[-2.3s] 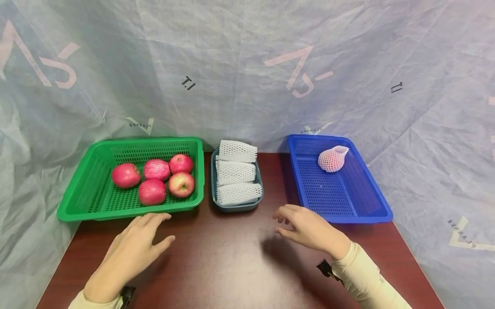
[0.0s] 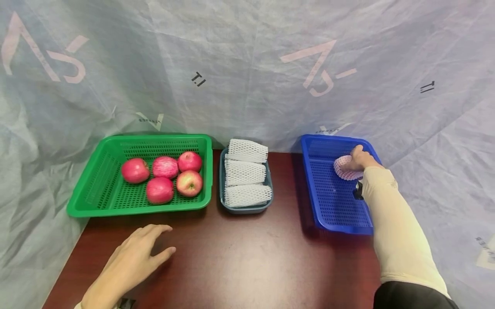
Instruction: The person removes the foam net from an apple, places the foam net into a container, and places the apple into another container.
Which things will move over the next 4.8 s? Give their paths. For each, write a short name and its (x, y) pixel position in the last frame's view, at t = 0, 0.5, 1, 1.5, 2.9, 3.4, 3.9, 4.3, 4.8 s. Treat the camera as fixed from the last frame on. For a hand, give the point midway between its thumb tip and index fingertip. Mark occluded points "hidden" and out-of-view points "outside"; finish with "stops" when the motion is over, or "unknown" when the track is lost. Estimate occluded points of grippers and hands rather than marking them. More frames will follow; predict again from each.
red apple: (347, 167) (333, 172) (303, 195) (285, 219) (243, 228) (230, 225) (207, 224) (195, 230) (186, 232)
white foam net: (347, 167) (333, 172) (305, 195) (286, 220) (246, 230) (237, 224) (253, 215) (250, 182) (246, 173)
left hand: (173, 240) (181, 238) (188, 235) (195, 235) (235, 232) (224, 227) (204, 227) (192, 232) (184, 234)
right hand: (351, 160) (337, 167) (307, 193) (287, 216) (247, 227) (261, 220) (280, 205) (273, 176) (260, 167)

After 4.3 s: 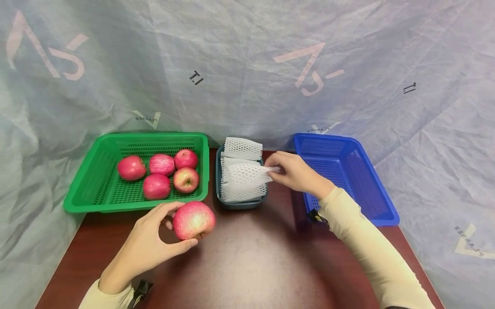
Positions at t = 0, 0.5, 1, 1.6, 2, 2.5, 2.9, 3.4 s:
red apple: (194, 221) (186, 224) (185, 223) (188, 218) (159, 194) (125, 183) (127, 192) (130, 189)
left hand: (191, 224) (183, 226) (182, 226) (184, 221) (156, 196) (123, 183) (121, 192) (123, 190)
right hand: (268, 171) (255, 164) (268, 159) (279, 204) (278, 210) (281, 216) stops

